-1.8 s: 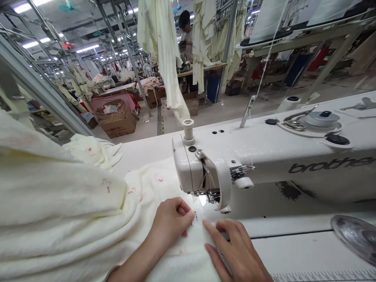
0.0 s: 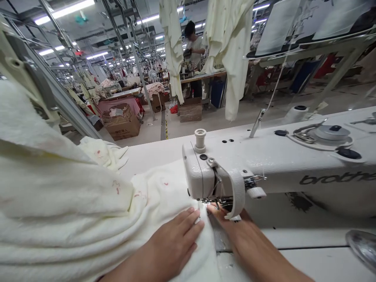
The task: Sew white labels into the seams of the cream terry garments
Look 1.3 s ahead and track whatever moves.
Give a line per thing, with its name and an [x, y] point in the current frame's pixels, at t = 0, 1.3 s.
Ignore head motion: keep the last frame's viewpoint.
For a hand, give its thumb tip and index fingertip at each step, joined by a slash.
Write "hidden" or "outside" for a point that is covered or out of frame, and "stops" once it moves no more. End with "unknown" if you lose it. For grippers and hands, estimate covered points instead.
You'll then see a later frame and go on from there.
cream terry garment with pink print: [115, 223] [119, 216]
left hand: [193, 244]/[205, 224] [190, 230]/[201, 216]
right hand: [228, 218]/[206, 206] [233, 236]/[204, 214]

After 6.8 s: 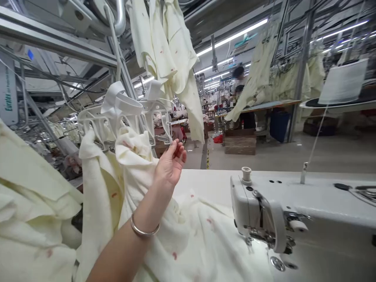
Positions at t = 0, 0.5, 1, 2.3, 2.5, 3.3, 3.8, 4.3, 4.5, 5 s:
cream terry garment with pink print: [164, 223] [164, 223] [164, 223] [165, 220] [170, 225] [175, 228] stops
small white label: [178, 143] [189, 165] outside [237, 240] [255, 260] [260, 278] [259, 276] [260, 279] stops
left hand: [175, 144]/[176, 143] [188, 168]/[189, 173] outside [230, 240]/[234, 248] [244, 251]/[245, 257] [252, 265]/[250, 272] [243, 265]/[248, 263] outside stops

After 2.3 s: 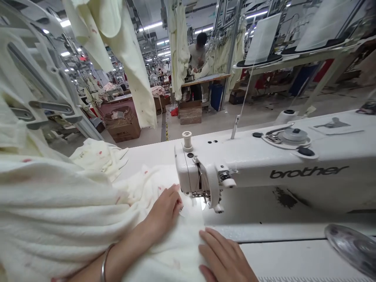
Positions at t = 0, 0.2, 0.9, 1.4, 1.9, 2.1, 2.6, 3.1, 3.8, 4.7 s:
cream terry garment with pink print: [109, 215] [112, 220] [123, 218] [121, 218] [119, 219] [119, 218] [120, 217] [117, 214] [121, 210] [118, 206]
small white label: [183, 201] [195, 215] [199, 224] [198, 224] [199, 227] [199, 226] [199, 226] [192, 206] [193, 205] [193, 201]
left hand: [178, 204]/[181, 209] [188, 211]/[188, 216] [194, 217]/[192, 223] [188, 221]/[191, 217] [188, 257]/[202, 233] [187, 257]/[201, 233] [187, 256]/[202, 234] [182, 235]/[193, 215] [182, 232]/[195, 211] [182, 218]/[191, 204]

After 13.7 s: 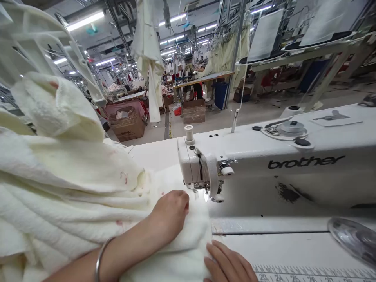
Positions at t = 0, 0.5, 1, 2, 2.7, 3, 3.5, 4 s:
cream terry garment with pink print: [109, 204] [117, 206] [120, 207] [120, 207] [121, 206] stops
small white label: [190, 200] [196, 207] [201, 215] [201, 217] [201, 217] [199, 208] [196, 200] [195, 198]
left hand: [182, 208]/[186, 212] [190, 202]/[189, 205] [198, 210]/[195, 215] [192, 244]/[203, 223] [189, 241]/[203, 222] [187, 232]/[200, 215] [185, 221]/[197, 204] [184, 217]/[196, 203]

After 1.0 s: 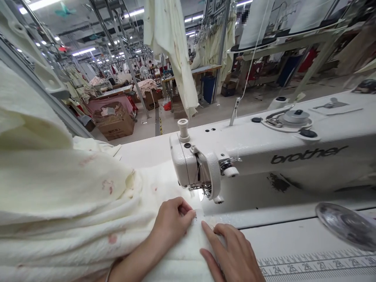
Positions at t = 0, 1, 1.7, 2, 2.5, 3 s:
small white label: [198, 215] [198, 219] [198, 218] [195, 209] [191, 200] [190, 198]
left hand: [194, 211]/[192, 216] [190, 250]/[201, 225] [187, 246]/[200, 223] [184, 236]/[196, 216] [181, 225]/[193, 205] [180, 220]/[192, 204]

